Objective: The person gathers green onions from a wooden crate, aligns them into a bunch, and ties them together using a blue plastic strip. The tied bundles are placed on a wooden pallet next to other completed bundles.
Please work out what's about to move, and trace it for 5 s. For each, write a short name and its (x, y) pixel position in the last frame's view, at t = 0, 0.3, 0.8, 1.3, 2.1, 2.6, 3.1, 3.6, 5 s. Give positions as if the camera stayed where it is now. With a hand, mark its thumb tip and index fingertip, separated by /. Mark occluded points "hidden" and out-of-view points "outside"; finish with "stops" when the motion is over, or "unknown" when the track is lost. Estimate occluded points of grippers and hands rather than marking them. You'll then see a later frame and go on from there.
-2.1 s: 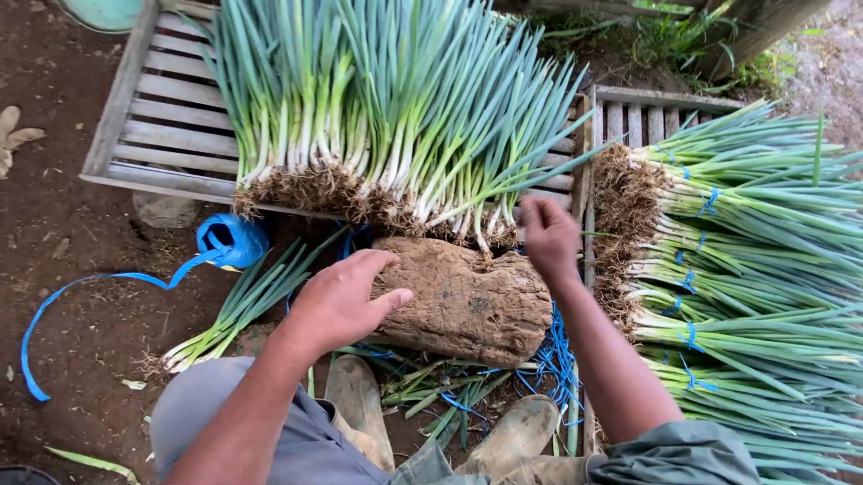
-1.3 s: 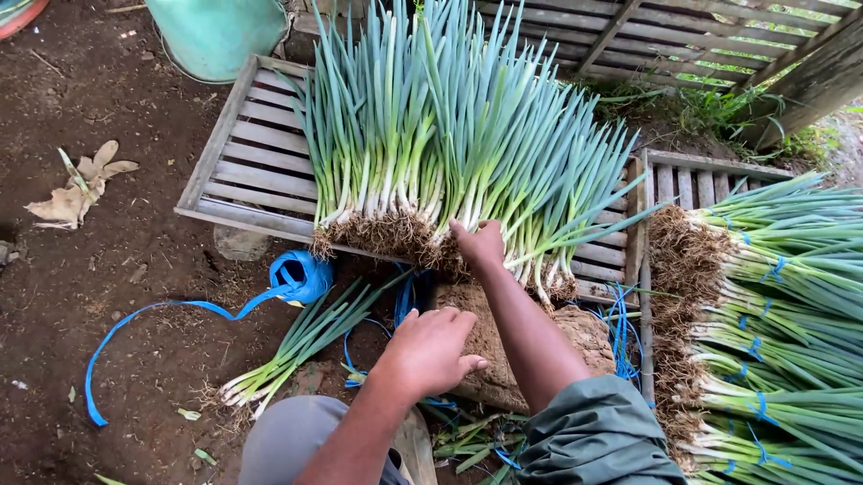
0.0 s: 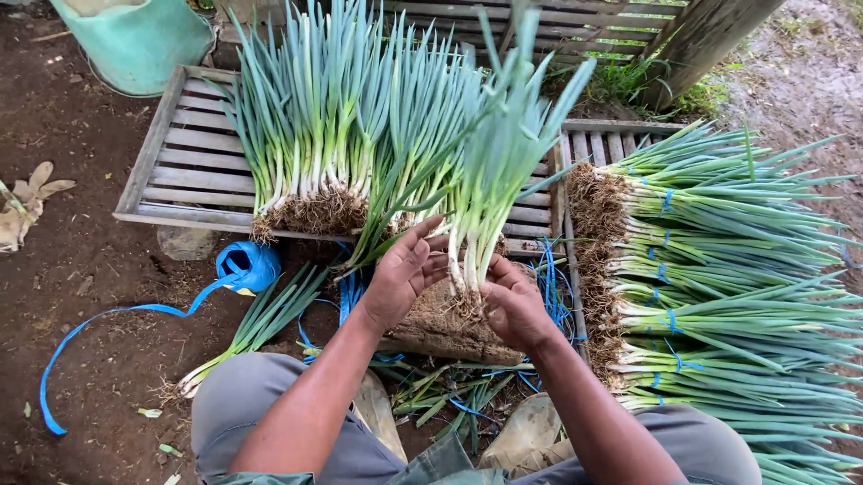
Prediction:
bunch of green onions: (491, 189) (499, 234) (486, 255) (492, 217) (461, 209) (408, 178) (435, 185) (403, 186) (464, 201)
small bunch of thin green onions: hidden hidden hidden hidden (533, 215) (576, 220) (552, 208) (555, 227) (538, 231)
left hand: (425, 242)/(439, 218) (453, 267)/(443, 267) (453, 320)/(445, 307) (460, 302)/(446, 281) (444, 272)/(437, 253) (425, 242)/(411, 227) (448, 261)/(437, 235) (422, 242)/(401, 229) (444, 264)/(439, 251)
right hand: (478, 284)/(470, 257) (451, 302)/(451, 286) (464, 297)/(460, 304) (452, 280)/(461, 271) (471, 265)/(477, 258) (486, 256)/(493, 247) (483, 254)/(491, 244) (490, 255)/(497, 250) (468, 267)/(470, 269)

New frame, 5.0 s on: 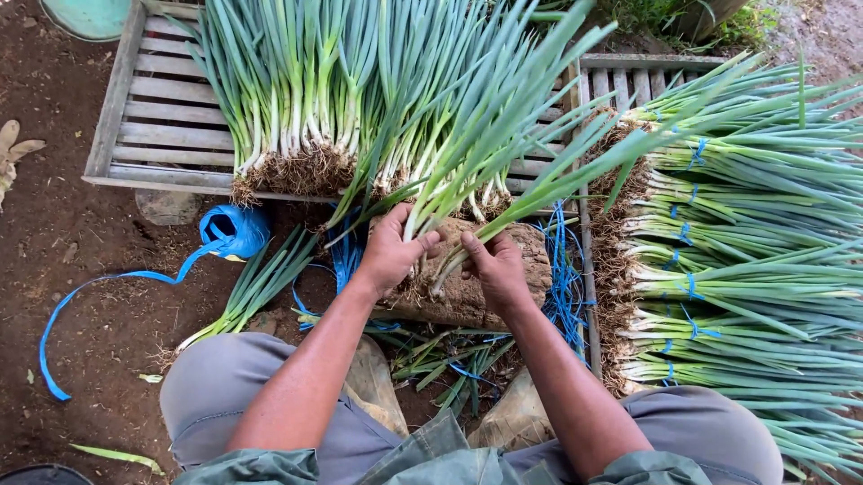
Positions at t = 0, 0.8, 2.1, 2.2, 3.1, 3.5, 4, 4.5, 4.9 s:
bunch of green onions: (461, 159) (356, 130) (499, 199) (498, 198) (322, 122) (244, 92) (233, 106) (234, 115) (239, 119)
small bunch of thin green onions: (546, 193) (572, 223) (523, 269) (523, 269) (507, 258) (489, 260) (486, 261) (494, 258) (490, 251)
left hand: (438, 233)/(432, 217) (378, 189)/(360, 184) (447, 255)/(443, 235) (445, 250)/(442, 238) (321, 178)/(303, 166) (251, 156)/(238, 151) (247, 152)/(233, 149) (249, 154)/(239, 151) (258, 157)/(241, 152)
right hand: (466, 234)/(468, 236) (507, 227)/(508, 232) (467, 238)/(466, 227) (468, 237)/(469, 229) (435, 248)/(435, 249) (410, 233)/(390, 223) (417, 233)/(389, 221) (440, 241)/(404, 232) (451, 224)/(440, 227)

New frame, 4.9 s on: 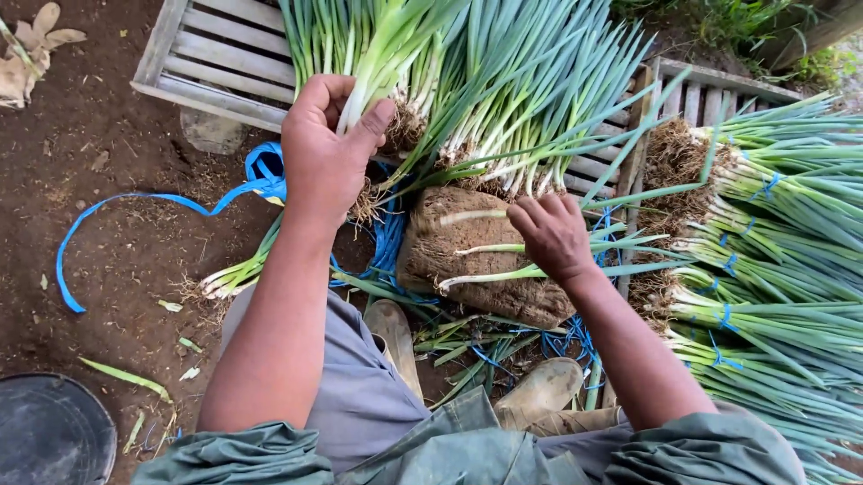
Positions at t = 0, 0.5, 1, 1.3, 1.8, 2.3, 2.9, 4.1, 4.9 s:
bunch of green onions: (382, 57) (396, 54) (394, 57) (393, 55) (417, 49) (512, 118) (583, 171) (327, 65) (620, 186)
left hand: (393, 103)/(369, 94) (402, 104)/(378, 98) (400, 105)/(377, 100) (398, 106)/(373, 98) (415, 109)/(388, 98) (479, 163)/(474, 172) (512, 236)/(511, 217) (427, 130)/(424, 118) (510, 227)/(522, 198)
right hand: (524, 210)/(512, 211) (542, 245)/(522, 230) (510, 247)/(504, 241) (486, 272)/(486, 242) (502, 256)/(503, 250) (497, 252)/(509, 209) (525, 208)/(532, 211) (554, 200)/(561, 199) (534, 205)/(542, 185)

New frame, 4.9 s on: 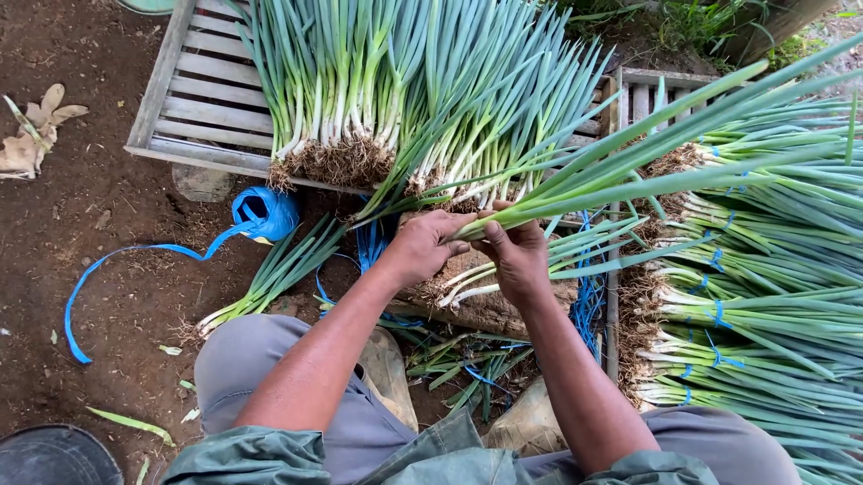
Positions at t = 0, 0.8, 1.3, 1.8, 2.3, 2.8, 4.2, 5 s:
bunch of green onions: (566, 195) (548, 191) (546, 200) (548, 259) (541, 257) (544, 252) (457, 185) (487, 209)
small bunch of thin green onions: (556, 256) (556, 256) (556, 256) (556, 256) (556, 256) (556, 256) (548, 257) (528, 243)
left hand: (466, 245)/(477, 216) (446, 230)/(462, 204) (442, 246)/(459, 220) (375, 190)/(367, 157) (357, 186)/(348, 155) (360, 188)/(351, 155) (441, 251)/(433, 252) (472, 284)/(458, 274)
right hand: (488, 222)/(496, 202) (460, 240)/(465, 232) (496, 207)/(496, 203) (496, 251)/(488, 249) (488, 250)/(484, 245) (488, 249)/(478, 238) (487, 283)/(497, 291) (485, 281)/(488, 287)

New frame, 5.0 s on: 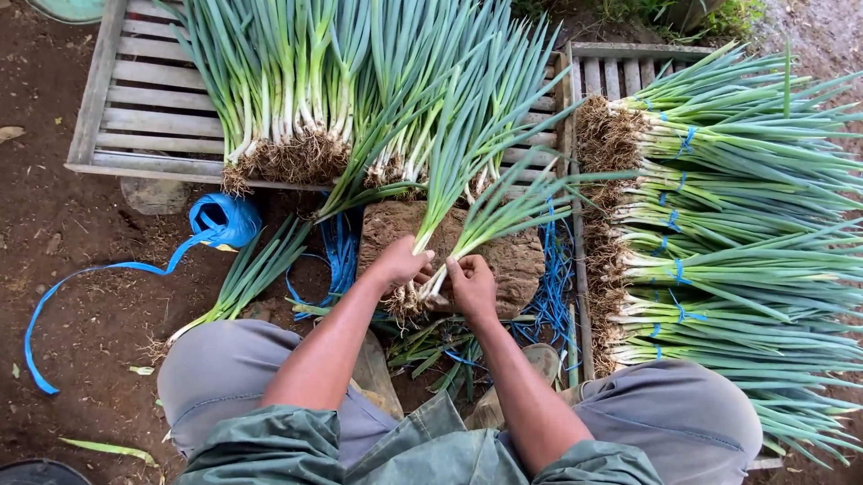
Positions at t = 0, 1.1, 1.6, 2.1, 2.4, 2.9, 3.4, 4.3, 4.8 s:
bunch of green onions: (445, 189) (440, 190) (448, 197) (447, 197) (449, 197) (453, 166) (207, 115) (172, 109) (176, 112)
few loose green onions: (367, 155) (367, 155) (367, 155) (367, 155) (367, 155) (367, 155) (367, 155) (368, 166) (373, 173)
left hand: (437, 264)/(424, 256) (445, 233)/(449, 261) (437, 237)/(447, 262) (440, 243)/(443, 257) (450, 242)/(448, 257) (459, 236)/(452, 223) (250, 153)/(245, 153) (209, 140)/(205, 143) (211, 147)/(206, 151)
right hand: (450, 260)/(455, 266) (431, 264)/(444, 242) (432, 268)/(440, 252) (429, 279)/(439, 245) (420, 284)/(444, 255) (419, 276)/(441, 238) (348, 238)/(346, 219) (319, 228)/(346, 228) (325, 216)/(340, 222)

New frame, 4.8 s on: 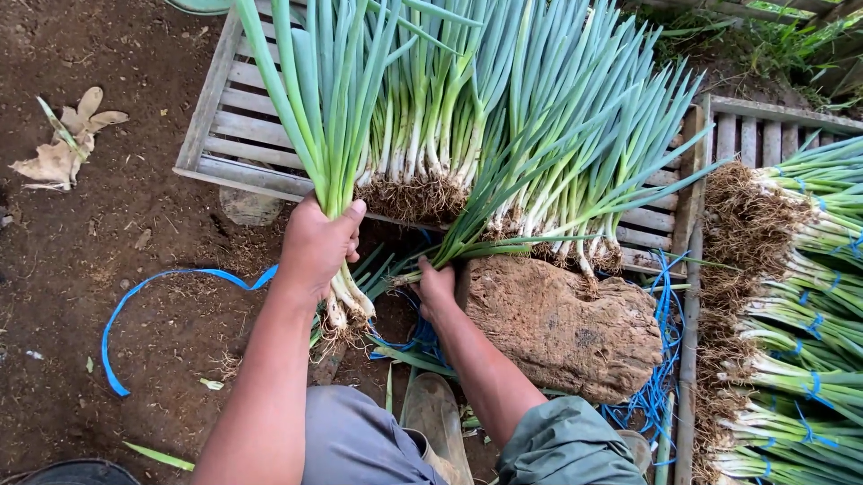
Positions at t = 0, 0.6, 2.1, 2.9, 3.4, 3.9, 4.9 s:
bunch of green onions: (333, 162) (381, 173) (528, 265) (547, 276) (538, 281) (547, 282) (531, 272)
few loose green onions: (479, 216) (543, 202) (604, 287) (586, 295) hidden hidden hidden
left hand: (362, 203)/(353, 206) (405, 216)/(396, 216) (553, 302)/(546, 319) (553, 306)/(562, 322) (563, 318)/(562, 328) (569, 319)/(565, 327) (572, 321)/(569, 313)
right hand: (421, 254)/(431, 259) (533, 243)/(527, 238) (578, 362)/(593, 357) (595, 363)/(603, 337) (568, 388)/(559, 369) (594, 389)/(586, 336) (569, 364)/(561, 344)

